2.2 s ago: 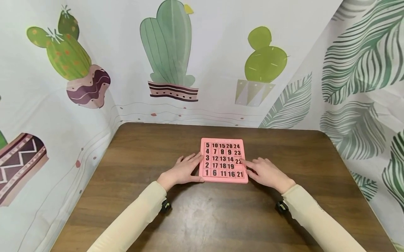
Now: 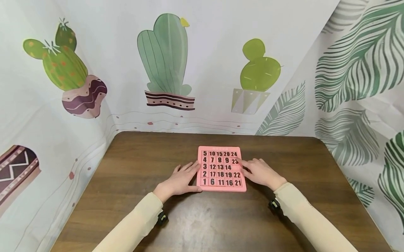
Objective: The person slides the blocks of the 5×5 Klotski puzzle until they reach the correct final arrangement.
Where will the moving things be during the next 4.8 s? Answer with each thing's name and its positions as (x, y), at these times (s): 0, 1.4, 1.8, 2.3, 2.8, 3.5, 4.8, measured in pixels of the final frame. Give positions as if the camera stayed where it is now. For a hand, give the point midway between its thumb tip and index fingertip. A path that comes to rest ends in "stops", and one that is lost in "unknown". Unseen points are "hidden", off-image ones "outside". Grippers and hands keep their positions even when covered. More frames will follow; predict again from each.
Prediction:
right hand: (240, 166) (239, 161) (238, 160) (238, 163) (239, 166) (229, 158) (230, 158)

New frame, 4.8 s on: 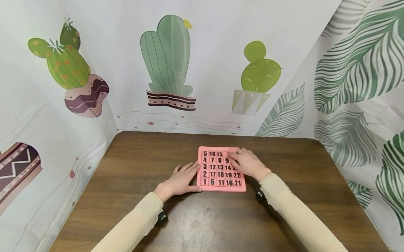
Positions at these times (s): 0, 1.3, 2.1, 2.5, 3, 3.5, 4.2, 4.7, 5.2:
right hand: (230, 158) (230, 159) (214, 159) (217, 159) (222, 159) (219, 159) (209, 160) (215, 160) (215, 162)

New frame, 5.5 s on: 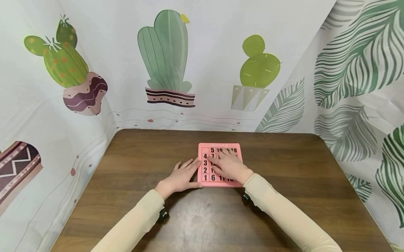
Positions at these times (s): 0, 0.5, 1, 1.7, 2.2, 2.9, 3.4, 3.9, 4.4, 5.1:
right hand: (210, 163) (210, 159) (210, 158) (209, 170) (208, 164) (208, 170) (208, 177) (208, 170) (206, 175) (207, 186)

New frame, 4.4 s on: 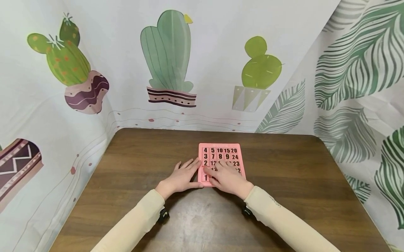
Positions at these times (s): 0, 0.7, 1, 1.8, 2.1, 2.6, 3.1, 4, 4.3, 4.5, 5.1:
right hand: (207, 175) (208, 186) (208, 180) (232, 177) (241, 181) (237, 184) (219, 188) (215, 186) (210, 186) (211, 186) (221, 186)

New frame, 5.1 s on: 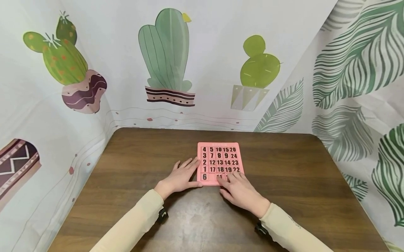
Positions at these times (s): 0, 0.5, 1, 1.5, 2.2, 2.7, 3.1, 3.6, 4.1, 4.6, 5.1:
right hand: (219, 185) (215, 185) (230, 184) (223, 185) (237, 183) (231, 183) (232, 170) (233, 155) (233, 157) (234, 161) (229, 155)

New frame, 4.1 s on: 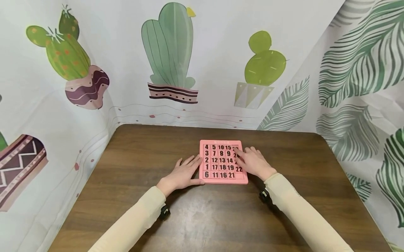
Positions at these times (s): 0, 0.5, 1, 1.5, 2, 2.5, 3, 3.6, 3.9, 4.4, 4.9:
right hand: (236, 155) (236, 160) (232, 153) (232, 153) (230, 152) (227, 152) (224, 152) (221, 152) (217, 152) (217, 151) (210, 157)

